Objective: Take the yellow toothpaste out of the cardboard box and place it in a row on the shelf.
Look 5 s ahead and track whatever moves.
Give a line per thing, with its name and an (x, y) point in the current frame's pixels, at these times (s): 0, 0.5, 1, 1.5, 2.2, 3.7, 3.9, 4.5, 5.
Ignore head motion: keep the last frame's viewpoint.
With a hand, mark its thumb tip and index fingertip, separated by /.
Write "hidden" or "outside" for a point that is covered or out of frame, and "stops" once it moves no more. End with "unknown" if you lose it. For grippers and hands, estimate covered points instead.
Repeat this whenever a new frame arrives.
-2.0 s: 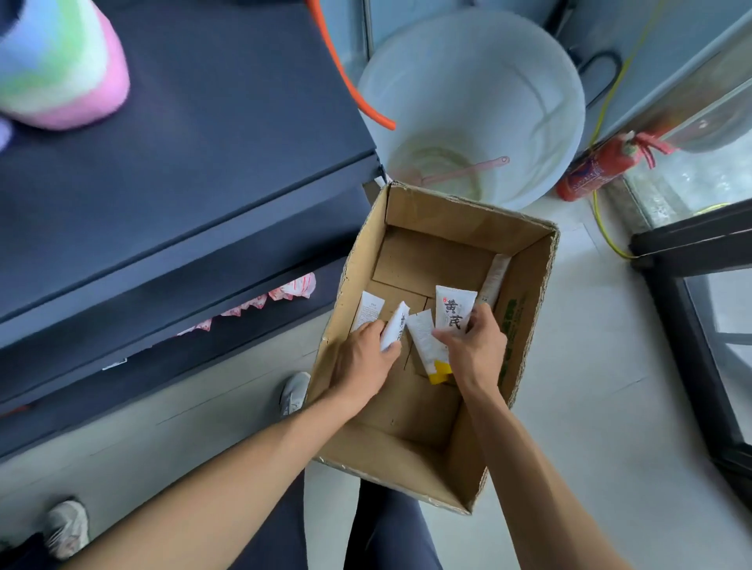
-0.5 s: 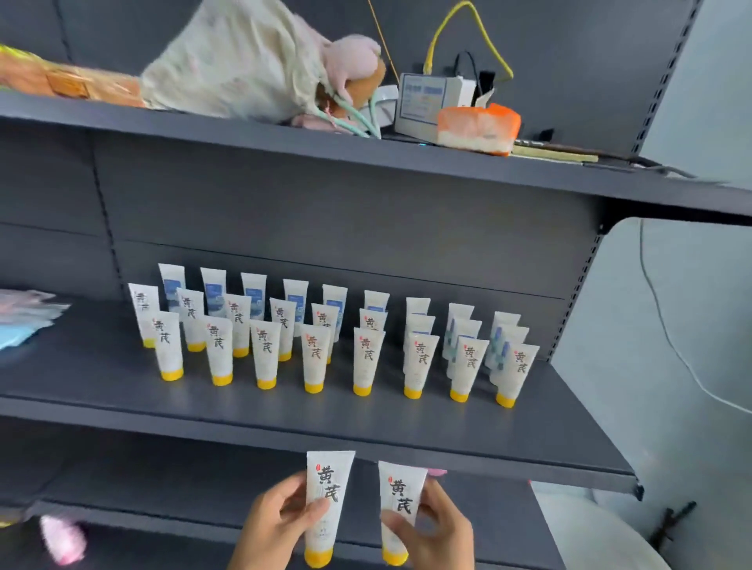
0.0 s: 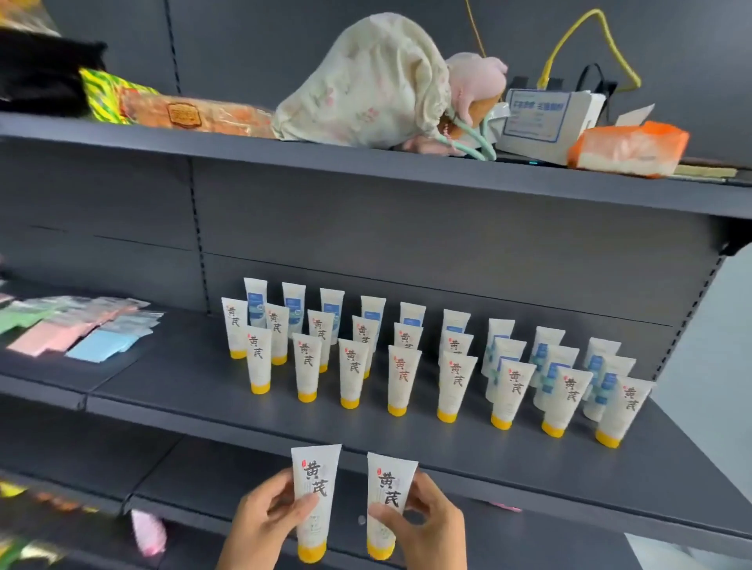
white tube with yellow cap: (314, 502) (266, 443) (214, 361) (217, 349) (219, 353) (222, 342) stops
white tube with yellow cap: (387, 503) (339, 435) (301, 412) (271, 402) (245, 393) (191, 368) (190, 367) (195, 367) (197, 367)
left hand: (315, 508)/(316, 479) (264, 441)/(267, 417) (211, 358)/(214, 338) (211, 345)/(218, 330) (211, 351)/(214, 333) (191, 398)/(196, 374) (192, 398)/(196, 374) (191, 399)/(191, 368) (181, 402)/(180, 368)
right hand: (369, 521)/(384, 492) (327, 448)/(336, 428) (290, 424)/(300, 403) (259, 412)/(272, 390) (234, 401)/(248, 378) (185, 363)/(190, 348) (185, 361)/(188, 344) (193, 370)/(206, 355) (241, 391)/(250, 362)

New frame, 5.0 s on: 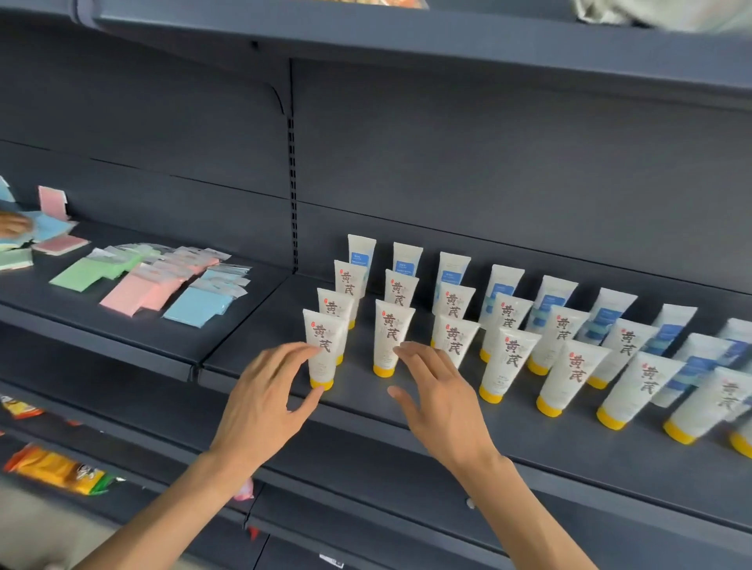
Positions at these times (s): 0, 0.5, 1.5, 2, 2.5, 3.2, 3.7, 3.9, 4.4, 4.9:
left hand: (318, 394)/(312, 352) (457, 444)/(456, 396) outside outside outside outside outside outside outside outside
right hand: (394, 388)/(400, 352) (533, 464)/(538, 416) outside outside outside outside outside outside outside outside

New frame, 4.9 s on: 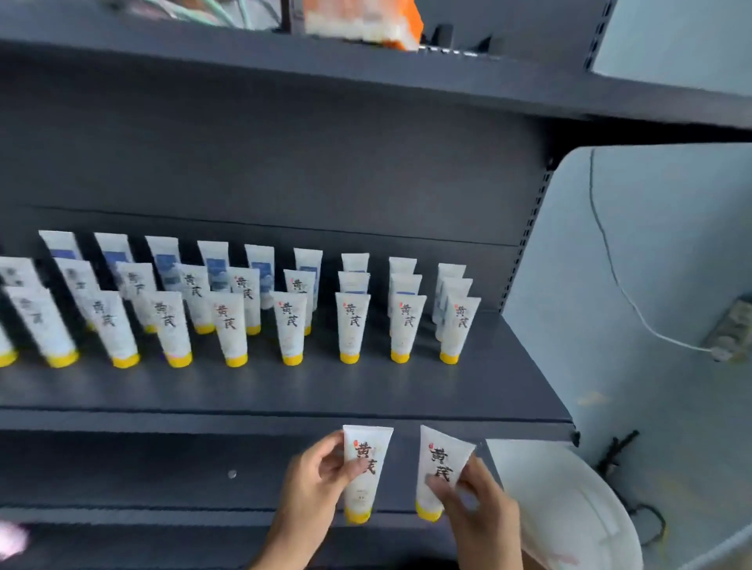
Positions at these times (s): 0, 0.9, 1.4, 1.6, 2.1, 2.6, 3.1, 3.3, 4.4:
white tube with yellow cap: (363, 472) (20, 374) (14, 355) (23, 348) stops
white tube with yellow cap: (438, 472) (122, 373) (68, 360) (73, 356) (63, 357) (61, 351) (56, 358) (65, 353) (82, 351)
left hand: (372, 468)/(367, 447) (16, 364)/(16, 340) (2, 346)/(14, 328) (11, 340)/(23, 323) (17, 343)/(25, 326) outside (67, 394)/(71, 367) (80, 383)/(83, 356) (94, 383)/(91, 346)
right hand: (424, 490)/(434, 463) (114, 379)/(110, 359) (59, 367)/(61, 347) (63, 364)/(70, 342) (61, 363)/(57, 343) (62, 355)/(59, 331) (42, 359)/(40, 343) (55, 351)/(49, 338) (78, 355)/(86, 346)

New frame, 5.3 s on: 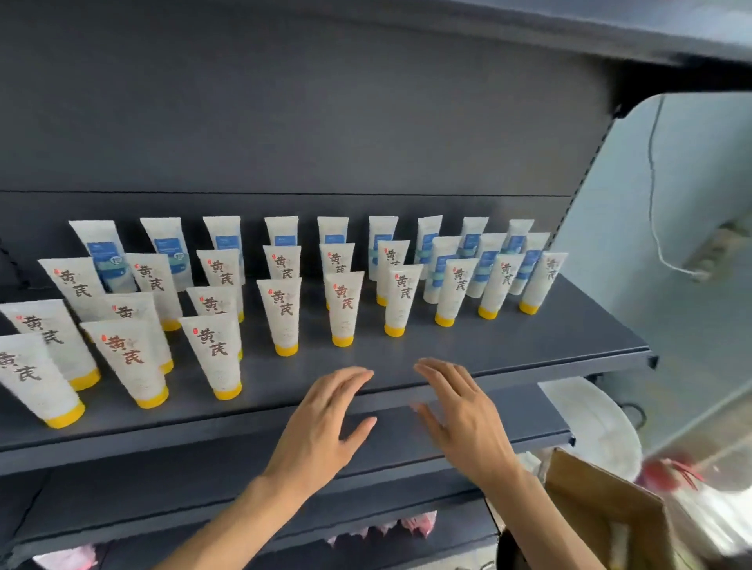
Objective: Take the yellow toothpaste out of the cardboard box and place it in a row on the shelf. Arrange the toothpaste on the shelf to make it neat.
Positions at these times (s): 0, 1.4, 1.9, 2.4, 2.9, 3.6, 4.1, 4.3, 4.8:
white tube with yellow cap: (618, 545) (618, 545) (612, 524) (592, 525) (589, 542) (622, 467) (511, 416) (455, 394) (325, 356)
left hand: (373, 421)/(370, 373) (609, 538)/(609, 521) (583, 563)/(580, 555) (596, 558)/(594, 561) outside/(588, 555) (645, 492)/(625, 467) (537, 444)/(520, 414) (476, 422)/(468, 395) (337, 373)/(329, 355)
right hand: (417, 406)/(418, 369) (631, 553)/(634, 539) (607, 535)/(619, 529) (604, 534)/(615, 527) (598, 523)/(604, 526) (636, 455)/(643, 454) (525, 412)/(525, 399) (467, 392)/(467, 379) (322, 352)/(325, 338)

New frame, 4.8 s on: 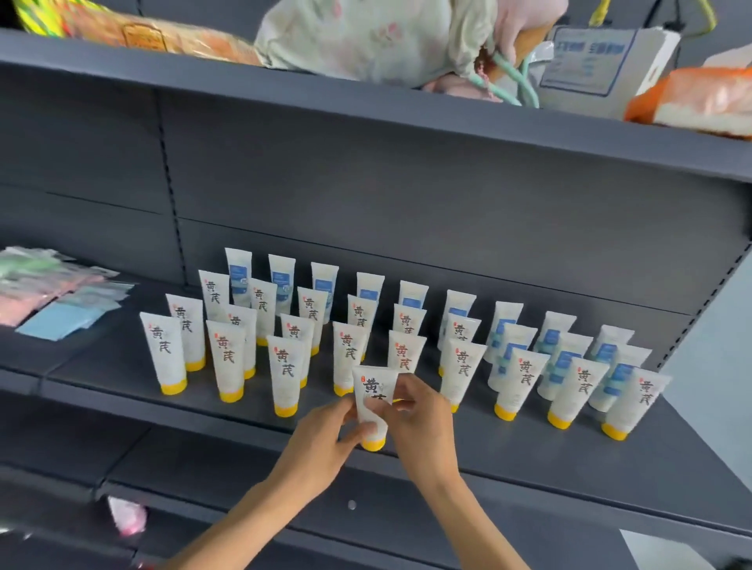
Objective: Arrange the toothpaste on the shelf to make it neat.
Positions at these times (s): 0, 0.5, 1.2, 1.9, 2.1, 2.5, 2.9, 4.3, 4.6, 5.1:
white tube with yellow cap: (374, 407) (344, 390) (347, 380) stops
left hand: (378, 426)/(377, 407) (341, 401)/(336, 391) (336, 404)/(328, 377) (275, 219)/(287, 209) (251, 220)/(260, 209) (240, 259)/(250, 244) (237, 267)/(236, 264) (326, 280)/(325, 275) (325, 283)/(317, 275) (332, 282)/(334, 274)
right hand: (371, 400)/(376, 389) (341, 382)/(347, 384) (349, 380)/(364, 358) (338, 274)/(337, 261) (311, 251)/(313, 240) (281, 254)/(286, 244) (277, 268)/(282, 259) (373, 288)/(376, 281) stops

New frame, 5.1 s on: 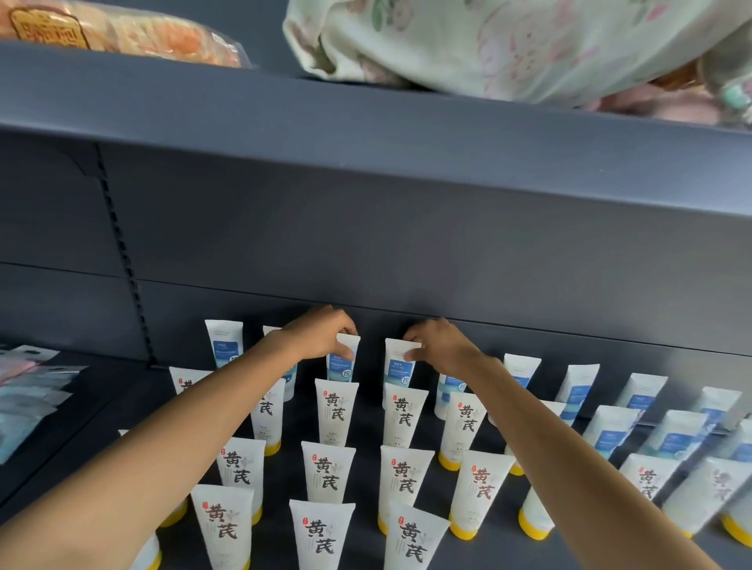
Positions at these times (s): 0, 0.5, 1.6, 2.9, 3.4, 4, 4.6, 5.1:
white tube with blue label: hidden hidden hidden outside outside (729, 417) (702, 409) (723, 414)
left hand: (352, 356)/(351, 341) (452, 350)/(452, 330) (493, 362)/(487, 341) (589, 382)/(578, 375) (595, 382)/(587, 363) (639, 410)/(615, 390) (656, 420)/(631, 396) (714, 424)/(689, 399)
right hand: (406, 355)/(406, 342) (504, 358)/(502, 341) (546, 361)/(536, 347) (632, 385)/(617, 363) (696, 371)/(689, 357) (704, 402)/(690, 380) (700, 397)/(682, 372) outside/(745, 404)

